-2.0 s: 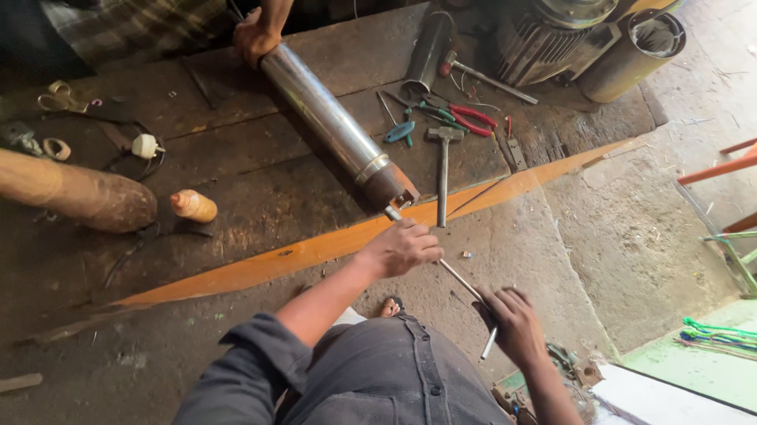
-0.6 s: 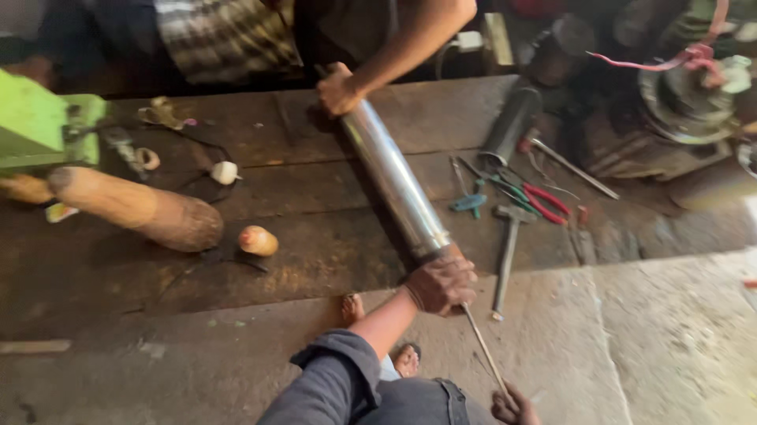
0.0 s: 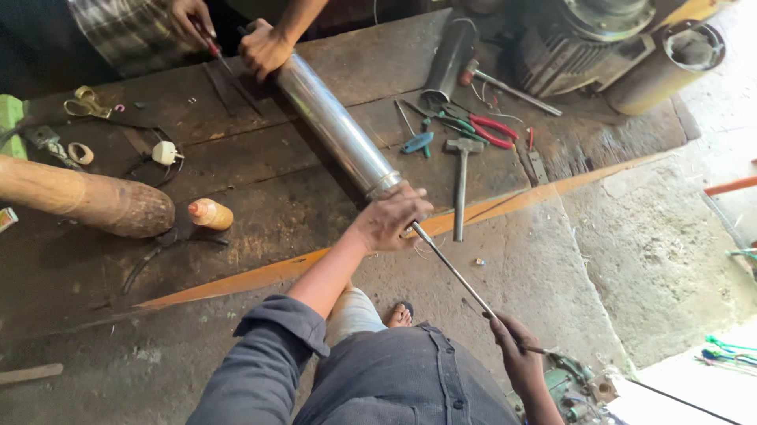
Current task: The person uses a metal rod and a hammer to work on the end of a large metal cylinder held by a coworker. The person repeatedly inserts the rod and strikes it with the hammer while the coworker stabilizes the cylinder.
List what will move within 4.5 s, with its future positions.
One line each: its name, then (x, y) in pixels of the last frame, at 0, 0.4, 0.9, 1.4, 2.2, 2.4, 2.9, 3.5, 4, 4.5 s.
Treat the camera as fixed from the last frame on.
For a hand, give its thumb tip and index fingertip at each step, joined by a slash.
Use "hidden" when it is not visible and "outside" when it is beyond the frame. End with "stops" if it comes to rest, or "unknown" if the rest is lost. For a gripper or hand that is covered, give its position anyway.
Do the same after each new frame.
left hand: (417, 237)/(425, 209) (410, 233)/(426, 203) (415, 238)/(431, 213) (420, 244)/(435, 223) stops
right hand: (494, 323)/(487, 316) (482, 318)/(485, 308) (484, 314)/(485, 309) (480, 313)/(481, 309) (474, 320)/(473, 316) (472, 323)/(471, 318) (469, 326)/(467, 321) stops

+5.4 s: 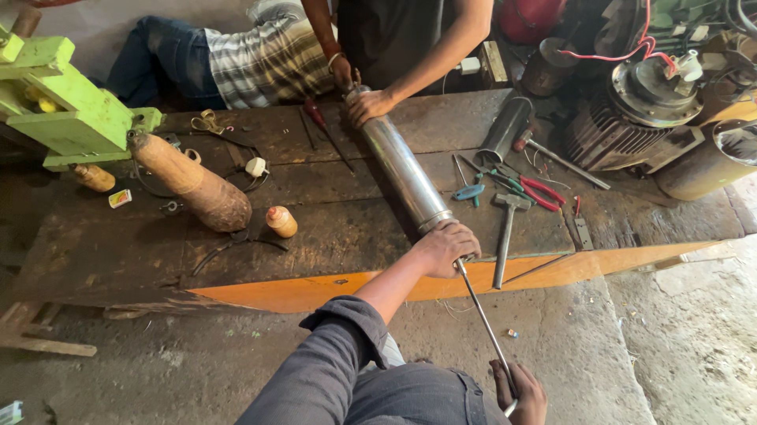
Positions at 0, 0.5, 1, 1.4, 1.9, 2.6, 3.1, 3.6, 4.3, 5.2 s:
long metal T-handle socket wrench: (484, 320) (482, 321) (481, 322) (480, 321) (484, 325) (482, 322) (482, 314) (485, 306) (499, 310) (506, 318)
left hand: (459, 274)/(475, 256) (451, 276)/(470, 258) (452, 277)/(470, 258) (451, 277)/(470, 258) (452, 277)/(470, 256) (450, 276)/(469, 255) (421, 262)/(469, 229) (425, 247)/(463, 209) (427, 242)/(457, 203) (428, 242)/(456, 204)
right hand: (498, 368)/(495, 362) (497, 370)/(496, 364) (496, 370)/(495, 364) (495, 371)/(494, 367) (496, 368)/(496, 365) (496, 368)/(495, 367) (501, 360)/(506, 359) (503, 352)/(508, 352) (514, 350)/(520, 355) (521, 357)/(524, 358)

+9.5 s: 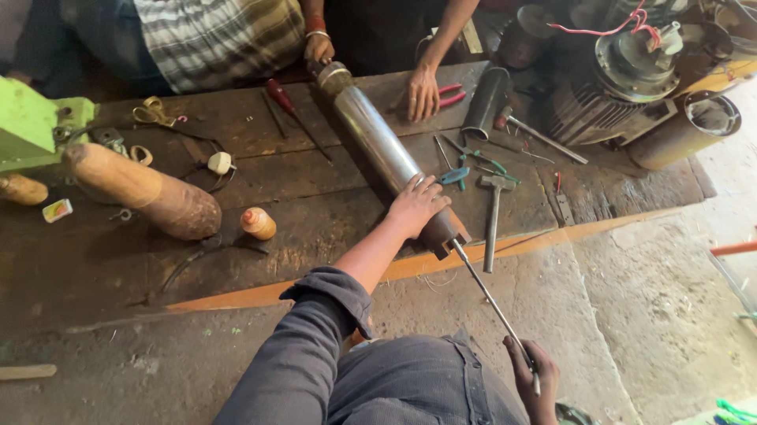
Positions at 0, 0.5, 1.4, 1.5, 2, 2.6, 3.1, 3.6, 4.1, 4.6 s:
left hand: (414, 228)/(445, 199) (420, 213)/(442, 198) (413, 221)/(443, 200) (416, 219)/(445, 200) (414, 222)/(444, 201) (411, 225)/(444, 203) (417, 220)/(446, 199) (428, 221)/(447, 204) (468, 367)/(466, 348) (507, 383)/(513, 358)
right hand: (511, 343)/(513, 346) (506, 343)/(505, 344) (507, 342)/(505, 344) (507, 343)/(505, 345) (507, 345)/(504, 347) (504, 344)/(502, 346) (506, 346)/(505, 344) (503, 349)/(506, 348) (503, 349)/(505, 346) (498, 350)/(507, 330)

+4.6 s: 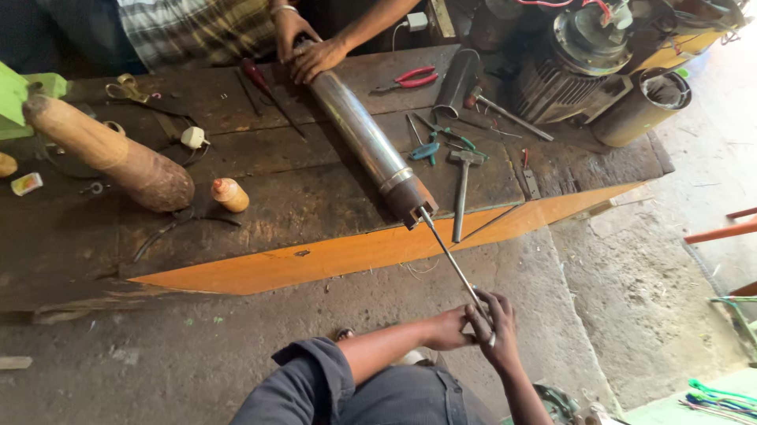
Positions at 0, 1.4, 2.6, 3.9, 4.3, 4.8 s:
long metal T-handle socket wrench: (454, 264) (458, 268) (461, 264) (454, 269) (455, 273) (465, 282)
left hand: (479, 342)/(486, 319) (495, 312)/(495, 304) (498, 324)/(501, 324) (501, 330)/(489, 334) (494, 349)/(489, 345) (511, 347)/(489, 353)
right hand: (468, 307)/(477, 288) (493, 335)/(495, 324) (480, 328)/(488, 330) (497, 317)/(493, 286) (482, 331)/(483, 292) (480, 331)/(477, 300)

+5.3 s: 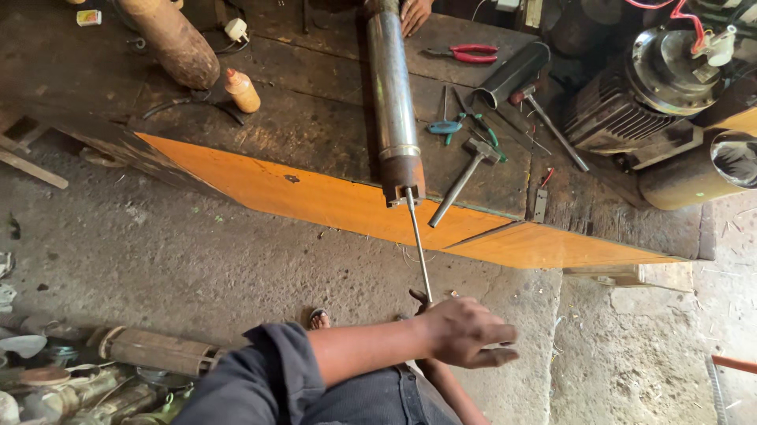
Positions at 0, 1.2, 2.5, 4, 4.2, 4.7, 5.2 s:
long metal T-handle socket wrench: (422, 256) (424, 266) (420, 258) (427, 261) (428, 262) (441, 276) (468, 293)
left hand: (515, 362)/(497, 343) (421, 322)/(413, 322) (450, 342)/(471, 330) (281, 289)/(285, 274) (299, 274)/(304, 261) (327, 195)/(333, 190) (386, 129)/(395, 116)
right hand: (413, 329)/(416, 303) (427, 348)/(450, 333) (408, 314)/(415, 310) (429, 300)/(423, 301) (430, 304)/(424, 303) (449, 310)/(448, 307) (498, 321)/(491, 335)

